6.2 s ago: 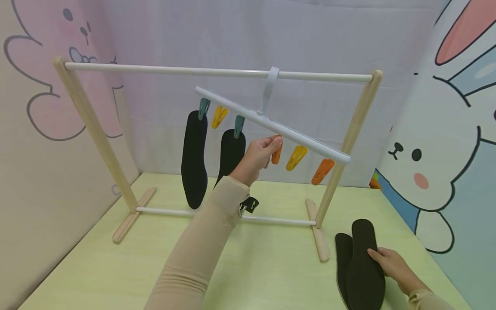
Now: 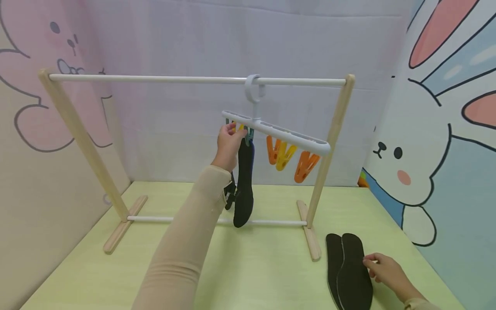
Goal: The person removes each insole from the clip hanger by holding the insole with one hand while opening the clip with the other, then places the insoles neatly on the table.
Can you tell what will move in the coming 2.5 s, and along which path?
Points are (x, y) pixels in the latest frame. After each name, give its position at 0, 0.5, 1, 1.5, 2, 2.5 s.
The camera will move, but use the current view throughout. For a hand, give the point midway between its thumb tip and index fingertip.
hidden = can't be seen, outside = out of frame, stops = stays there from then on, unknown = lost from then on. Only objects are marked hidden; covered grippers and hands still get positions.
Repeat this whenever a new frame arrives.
black insole: (245, 181) (241, 182) (243, 184) (246, 197) (252, 200) (262, 206)
left hand: (240, 126) (242, 130) (245, 132) (246, 138) (240, 137) (245, 134)
right hand: (364, 261) (364, 258) (362, 256) (359, 255) (353, 252) (346, 250)

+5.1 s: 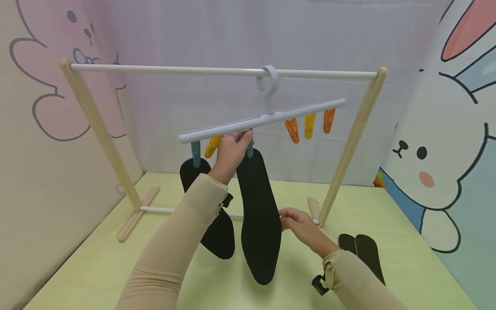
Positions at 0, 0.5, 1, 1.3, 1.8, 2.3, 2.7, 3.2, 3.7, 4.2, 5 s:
black insole: (260, 215) (265, 218) (263, 218) (262, 218) (262, 218) (265, 218) (266, 219) (267, 222) (270, 226) (274, 226) (280, 225)

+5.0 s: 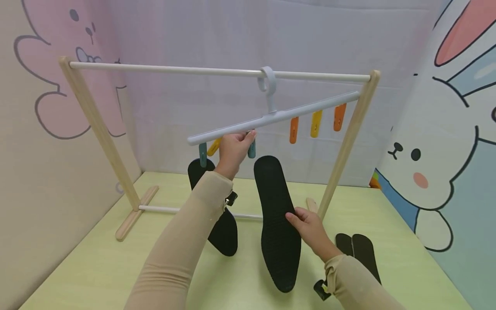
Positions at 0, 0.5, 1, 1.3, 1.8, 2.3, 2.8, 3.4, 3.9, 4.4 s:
white clip hanger with colored pegs: (272, 118) (272, 117) (270, 117) (266, 118) (263, 117) (262, 118) (261, 119) (260, 118) (265, 118) (264, 118)
black insole: (278, 223) (284, 221) (291, 218) (294, 217) (298, 215) (304, 215) (314, 220) (325, 222) (334, 223) (341, 223)
left hand: (250, 140) (250, 140) (247, 138) (247, 135) (244, 131) (244, 132) (241, 133) (239, 134) (243, 139) (241, 134)
right hand: (284, 216) (290, 214) (297, 211) (301, 208) (305, 207) (311, 207) (321, 211) (332, 215) (341, 216) (348, 217)

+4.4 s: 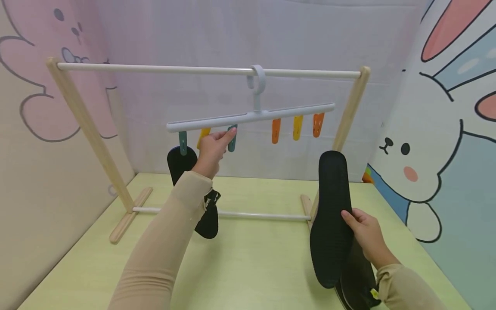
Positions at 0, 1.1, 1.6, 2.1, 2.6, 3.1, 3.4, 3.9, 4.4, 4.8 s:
black insole: (332, 219) (345, 216) (352, 217) (354, 218) (359, 217) (361, 216) (360, 218) (357, 224) stops
right hand: (340, 212) (354, 211) (361, 211) (363, 212) (369, 215) (371, 214) (370, 216) (366, 219) stops

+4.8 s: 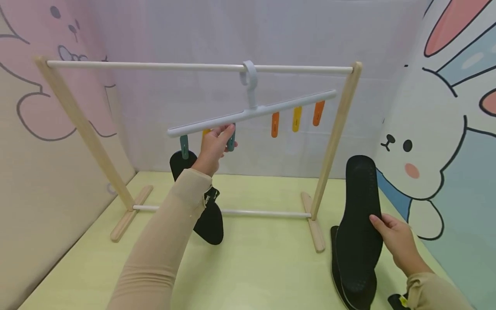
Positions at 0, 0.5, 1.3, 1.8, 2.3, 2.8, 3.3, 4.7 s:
black insole: (360, 224) (360, 227) (358, 230) (358, 231) (359, 233) (358, 234) (356, 236) (355, 244)
right hand: (368, 220) (369, 221) (368, 224) (367, 226) (368, 226) (366, 228) (365, 230) (364, 234)

